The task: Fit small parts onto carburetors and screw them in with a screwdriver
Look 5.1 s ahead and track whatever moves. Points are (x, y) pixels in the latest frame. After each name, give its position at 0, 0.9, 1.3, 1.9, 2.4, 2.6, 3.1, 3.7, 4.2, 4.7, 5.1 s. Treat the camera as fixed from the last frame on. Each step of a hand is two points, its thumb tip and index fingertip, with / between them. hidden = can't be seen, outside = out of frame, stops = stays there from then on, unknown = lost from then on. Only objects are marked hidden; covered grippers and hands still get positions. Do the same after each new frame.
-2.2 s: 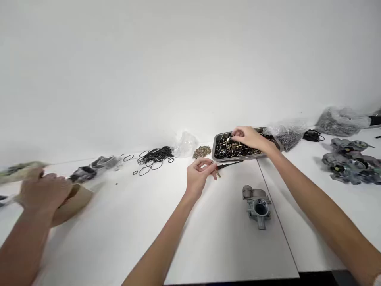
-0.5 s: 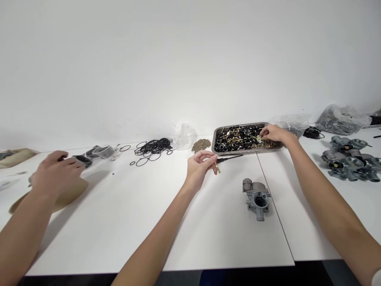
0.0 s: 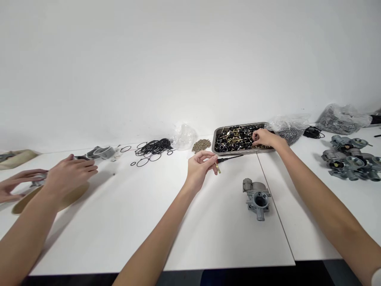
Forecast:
grey metal carburetor: (257, 199) (257, 199) (257, 199) (257, 199) (259, 199) (254, 206) (257, 211) (256, 211) (256, 211) (254, 209) (257, 210)
red-handled screwdriver: (221, 160) (221, 160) (221, 160) (221, 160) (221, 160) (221, 160) (221, 160) (221, 160) (221, 160) (221, 160) (211, 158)
brass throttle shaft: (218, 168) (229, 168) (232, 178) (236, 195) (238, 197) (234, 205) (255, 215) (258, 215) stops
small black spring collar: hidden (245, 165) (242, 175) (226, 188) (228, 191) (224, 202) (244, 213) (244, 214) stops
left hand: (222, 156)/(214, 157) (227, 159)/(219, 158) (240, 173)/(237, 175) (229, 197)/(226, 192) (234, 196)/(228, 197) (232, 204)/(225, 208) (243, 218)/(243, 217) (245, 219)/(245, 217) (246, 224)/(248, 218) (213, 161)/(209, 157) (207, 157)/(205, 157)
right hand: (253, 144)/(253, 141) (244, 172)/(245, 164) (236, 183)/(234, 164) (239, 173)/(235, 173) (239, 186)/(242, 188) (235, 189)/(238, 191) (235, 198)/(236, 200) (235, 199)/(237, 200) (235, 199)/(236, 200) (235, 186)/(235, 192) (249, 155)/(248, 158)

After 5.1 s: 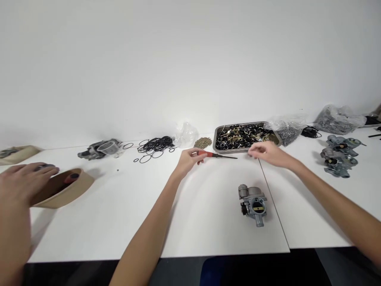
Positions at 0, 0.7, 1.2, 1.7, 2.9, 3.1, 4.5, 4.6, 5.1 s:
red-handled screwdriver: (211, 155) (177, 149) (174, 148) (178, 150) (179, 149) (180, 150) (191, 151) stops
round brass throttle plate: hidden hidden hidden hidden hidden hidden (253, 176) (255, 189) (255, 202)
left hand: (207, 154)/(205, 155) (171, 139)/(171, 146) (167, 139)/(169, 146) (167, 141)/(170, 146) (168, 141)/(171, 146) (169, 140)/(172, 146) (180, 137)/(182, 146) (180, 139)/(183, 146) (183, 141)/(186, 147)
right hand: (247, 153)/(247, 156) (252, 137)/(251, 136) (258, 137)/(255, 136) (255, 139)/(254, 137) (258, 133)/(256, 135) (259, 132)/(256, 132) (253, 175)/(252, 174) (254, 185)/(252, 185) (252, 200)/(257, 203)

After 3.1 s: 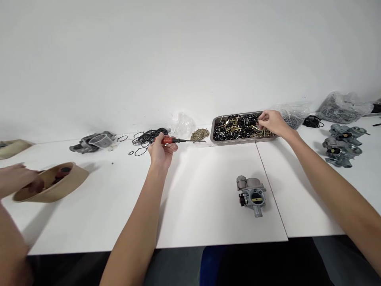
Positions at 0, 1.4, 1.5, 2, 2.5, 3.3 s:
red-handled screwdriver: (176, 141) (188, 142) (188, 142) (191, 143) (191, 143) (213, 150)
round brass throttle plate: hidden (253, 167) (255, 181) (255, 194) stops
left hand: (164, 131)/(167, 137) (176, 127)/(178, 137) (175, 129)/(179, 137) (179, 132)/(182, 138) (178, 130)/(180, 137) (201, 133)/(206, 143)
right hand: (260, 122)/(257, 122) (253, 166)/(252, 166) (254, 177)/(252, 177) (252, 192)/(257, 195) (251, 193)/(251, 186) (243, 170)/(244, 170)

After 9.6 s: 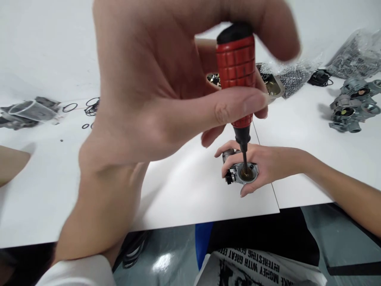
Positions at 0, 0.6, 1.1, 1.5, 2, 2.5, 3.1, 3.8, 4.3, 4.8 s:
right hand: (240, 197)/(224, 180) (240, 199)/(225, 180) (245, 208)/(223, 181) unknown

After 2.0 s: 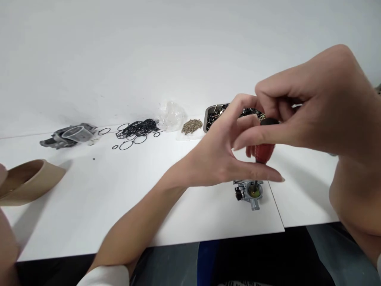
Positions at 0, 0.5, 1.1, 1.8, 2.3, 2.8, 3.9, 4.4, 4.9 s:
grey metal carburetor: (251, 191) (251, 191) (251, 191) (251, 191) (251, 191) (251, 191) (237, 173) stops
red-handled screwdriver: (264, 149) (256, 152) (262, 152) (263, 156) (255, 153) (255, 154) (236, 137) stops
left hand: (280, 173)/(275, 117) (273, 154)/(287, 112) (276, 157)/(287, 123) (280, 160)/(284, 124) (284, 155)/(281, 120) (284, 153)/(271, 131) (246, 136)/(251, 117) (237, 130)/(246, 113) (238, 125)/(246, 112)
right hand: (234, 133)/(276, 136) (254, 130)/(281, 132) (265, 120)/(256, 136) (249, 137)/(279, 141) (260, 132)/(249, 137) (288, 121)/(274, 115) (240, 187)/(232, 175) stops

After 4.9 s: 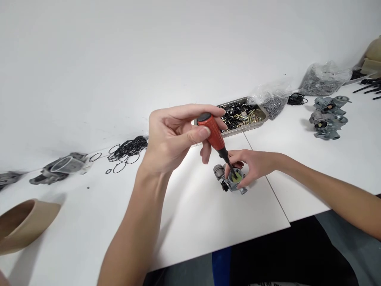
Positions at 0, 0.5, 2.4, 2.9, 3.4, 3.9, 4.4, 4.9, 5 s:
grey metal carburetor: (232, 177) (232, 177) (370, 128) (354, 123) stops
red-handled screwdriver: (217, 141) (214, 140) hidden hidden hidden (229, 151) (231, 147) stops
right hand: (237, 190)/(226, 180) (237, 190)/(227, 180) outside/(374, 122) (363, 123)/(355, 118) (364, 121)/(354, 109) (259, 140)/(256, 139) (268, 126)/(277, 136) (266, 129)/(281, 137) (266, 128)/(281, 137)

